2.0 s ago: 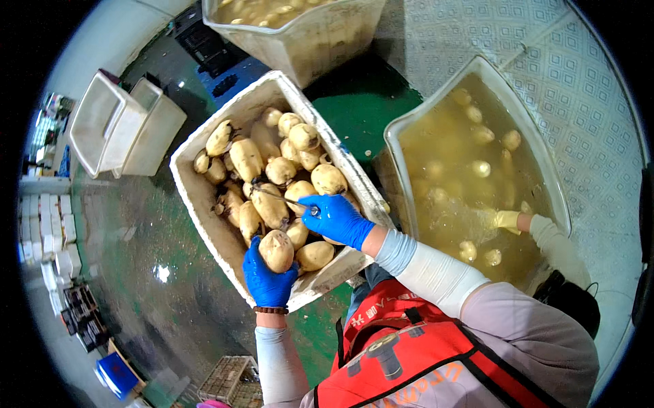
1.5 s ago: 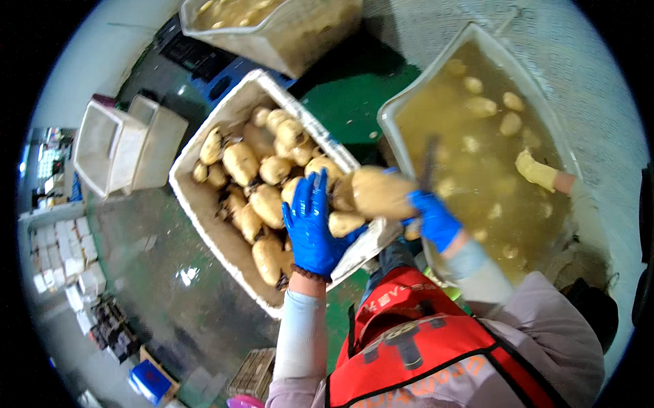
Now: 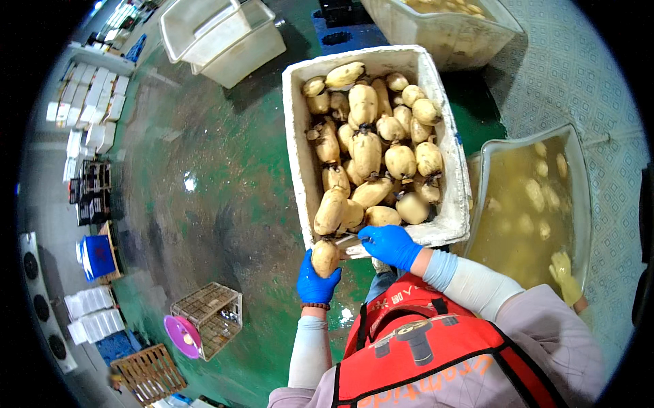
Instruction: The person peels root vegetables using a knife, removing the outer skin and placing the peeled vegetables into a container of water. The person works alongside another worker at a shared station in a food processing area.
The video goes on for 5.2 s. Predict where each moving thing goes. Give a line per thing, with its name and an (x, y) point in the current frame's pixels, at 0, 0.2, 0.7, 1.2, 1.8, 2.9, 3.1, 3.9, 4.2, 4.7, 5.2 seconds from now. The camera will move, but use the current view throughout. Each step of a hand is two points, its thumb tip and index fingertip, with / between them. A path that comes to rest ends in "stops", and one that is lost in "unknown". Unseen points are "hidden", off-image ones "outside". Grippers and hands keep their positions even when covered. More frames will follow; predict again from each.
metal-bladed knife: (353, 239) (347, 244) (337, 236) (390, 182) (366, 199) (357, 171) (366, 167) (375, 183) (378, 189) (434, 156) (524, 232)
pale oval lotus root: (325, 258) (327, 257) (343, 256) (363, 204) (361, 203) (363, 187) (375, 191) (355, 186) (368, 185) (424, 189) (503, 231)
plump lotus root: (330, 211) (330, 211) (330, 211) (330, 211) (330, 211) (330, 211) (330, 211) (330, 211) (330, 211) (330, 211) (339, 183)
left hand: (339, 268)/(312, 250) (341, 268)/(315, 250) (348, 270)/(326, 245) (357, 222)/(339, 187) (381, 214)/(366, 200) (372, 203)/(349, 168) (384, 204)/(364, 170) (371, 207)/(344, 173) (385, 202)/(357, 169) (425, 203)/(414, 163) (356, 177)/(319, 185)
right hand: (366, 240)/(363, 233) (358, 249)/(362, 247) (361, 243)/(362, 241) (382, 198)/(376, 204) (391, 196)/(382, 181) (362, 189)/(361, 165) (376, 184)/(375, 169) (428, 146)/(430, 137) (405, 188)/(398, 166) (428, 180)/(416, 167) (511, 232)/(513, 229)

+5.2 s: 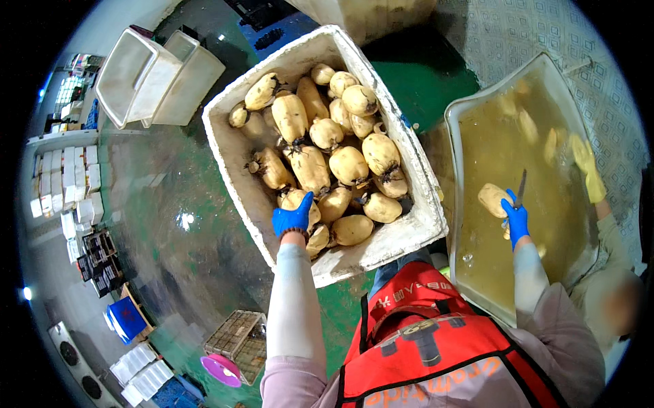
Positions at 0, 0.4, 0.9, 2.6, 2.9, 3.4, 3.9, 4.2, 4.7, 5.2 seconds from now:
metal-bladed knife: (519, 196) (483, 174) (319, 231) (321, 223) (343, 205) (379, 178) (456, 183) (500, 187) (515, 180) (332, 217)
plump lotus root: (298, 205) (296, 210) (312, 228) (315, 243) (292, 237) (341, 216) (422, 212) (467, 200) hidden hidden
lotus root with dark ends: (310, 169) (310, 169) (310, 169) (310, 169) (310, 169) (310, 169) (310, 169) (310, 169) (309, 178) (320, 232)
large long lotus root: (289, 117) (289, 117) (289, 117) (289, 117) (289, 117) (289, 117) (289, 117) (289, 117) (289, 117) (307, 161)
left hand: (311, 196)/(280, 212) (291, 214)/(296, 203) (339, 239)/(315, 209) (341, 259)/(308, 220) (320, 264)/(274, 221) (319, 215)/(317, 187) (400, 199)/(394, 186) (332, 183)/(329, 178) (315, 171)/(308, 168) (335, 242)/(316, 226)
right hand: (503, 201)/(507, 194) (465, 184)/(462, 178) (353, 222)/(333, 198) (341, 213)/(338, 205) (377, 155)/(382, 156) (359, 224)/(350, 180) (437, 220)/(427, 197) (488, 202)/(477, 199) (498, 182)/(498, 182) (356, 213)/(354, 208)

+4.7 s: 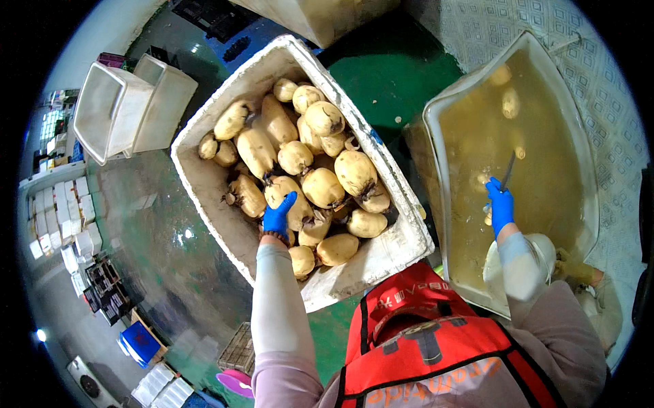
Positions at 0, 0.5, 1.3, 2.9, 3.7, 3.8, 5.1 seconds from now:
metal-bladed knife: (506, 177) (310, 249) (296, 246) (282, 258) (474, 174) (484, 171) (284, 249)
lotus root with dark ends: (288, 201) (302, 262) (290, 272) (284, 258) (426, 173) (440, 166) hidden
large long lotus root: (256, 151) (274, 200) (276, 207) (272, 206) (272, 206) (272, 206) (285, 249)
left hand: (292, 195)/(286, 189) (318, 271)/(298, 255) (307, 284)/(286, 266) (309, 271)/(282, 244) (284, 220)/(276, 210) (270, 224)/(268, 222) (311, 267)/(274, 245)
right hand: (488, 182)/(488, 180) (334, 243)/(331, 238) (316, 247)/(317, 243) (311, 249)/(299, 236) (425, 186)/(404, 187) (459, 176)/(441, 180) (313, 230)/(306, 220)

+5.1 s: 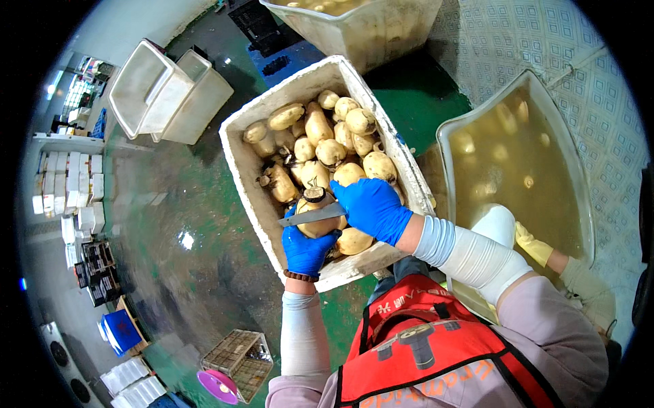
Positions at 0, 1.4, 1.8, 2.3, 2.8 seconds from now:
metal-bladed knife: (317, 214) (340, 195) (335, 212) (323, 209) (338, 203)
large long lotus root: (317, 215) (335, 209) (321, 228) (309, 238) (304, 216)
left hand: (338, 233)/(308, 211) (348, 216)/(334, 194) (335, 243)/(323, 212) (316, 255)/(307, 228) (290, 220)/(309, 204)
right hand: (345, 200)/(340, 191) (365, 195)/(364, 189) (352, 216)/(351, 210) (334, 213)/(334, 210) (320, 230)/(324, 211)

